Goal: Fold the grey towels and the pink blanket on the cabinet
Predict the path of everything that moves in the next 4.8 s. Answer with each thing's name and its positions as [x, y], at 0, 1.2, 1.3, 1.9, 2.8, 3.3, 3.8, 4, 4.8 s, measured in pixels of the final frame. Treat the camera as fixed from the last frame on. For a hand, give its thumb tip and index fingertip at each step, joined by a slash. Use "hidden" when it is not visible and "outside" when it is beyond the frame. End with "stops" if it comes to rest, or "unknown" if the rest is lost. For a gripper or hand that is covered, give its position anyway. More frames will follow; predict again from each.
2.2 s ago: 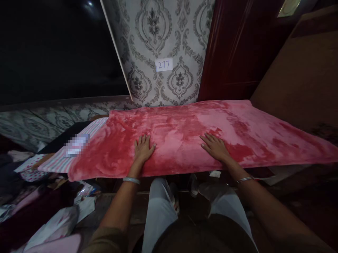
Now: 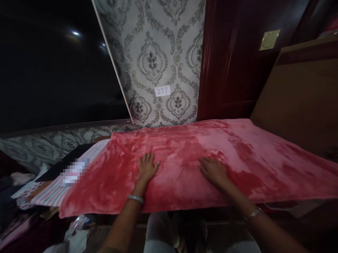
left hand: [158, 162]/[153, 155] [158, 161]/[153, 153] [158, 161]/[153, 153] [157, 160]/[153, 153] [168, 160]/[164, 151] [173, 164]/[170, 156] [174, 166]/[171, 157] [174, 166]/[171, 157] [172, 164]/[171, 155]
right hand: [200, 166]/[197, 160] [184, 161]/[183, 152] [183, 160]/[182, 152] [183, 161]/[182, 152] [230, 157]/[230, 149] [231, 159]/[231, 151] [232, 159]/[231, 152] [231, 160]/[231, 152] [204, 161]/[203, 152]

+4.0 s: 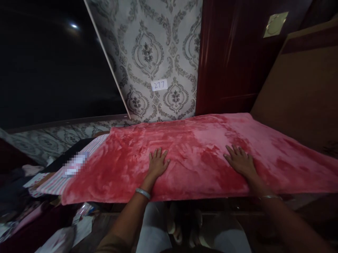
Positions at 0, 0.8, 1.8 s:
right hand: [224, 154]/[225, 147] [198, 155]/[197, 147] [218, 144]/[218, 137]

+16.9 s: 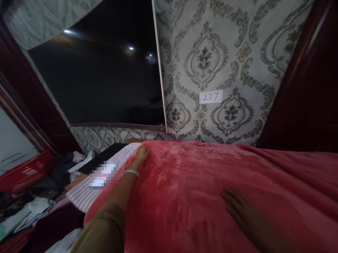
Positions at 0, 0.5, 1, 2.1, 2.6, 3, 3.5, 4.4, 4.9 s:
pink plush blanket: [238, 193] [220, 174] [220, 178] [243, 221] outside stops
left hand: [146, 149]/[146, 144] [147, 141]/[148, 140] [161, 149]/[158, 143] [132, 183]/[130, 175] [145, 195]/[143, 183] [153, 195]/[150, 181] [193, 204]/[188, 184] [189, 197]/[185, 179] [191, 198]/[186, 179]

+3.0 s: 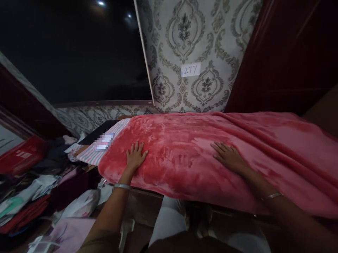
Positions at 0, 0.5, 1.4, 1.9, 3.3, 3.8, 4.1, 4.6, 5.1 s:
pink plush blanket: [211, 155] [211, 155] [211, 155] [211, 155] [213, 143] stops
left hand: [144, 151]/[141, 144] [173, 151]/[170, 142] [170, 148]/[168, 139] [171, 148]/[168, 139] [237, 147]/[236, 138] [239, 150]/[243, 141] [239, 150]/[243, 141] [240, 147]/[241, 139] [240, 147]/[242, 139]
right hand: [213, 154]/[210, 146] [208, 157]/[206, 147] [208, 154]/[207, 144] [208, 154]/[207, 143] [306, 119]/[309, 119] [307, 118]/[307, 117] [294, 120]/[296, 116] outside outside

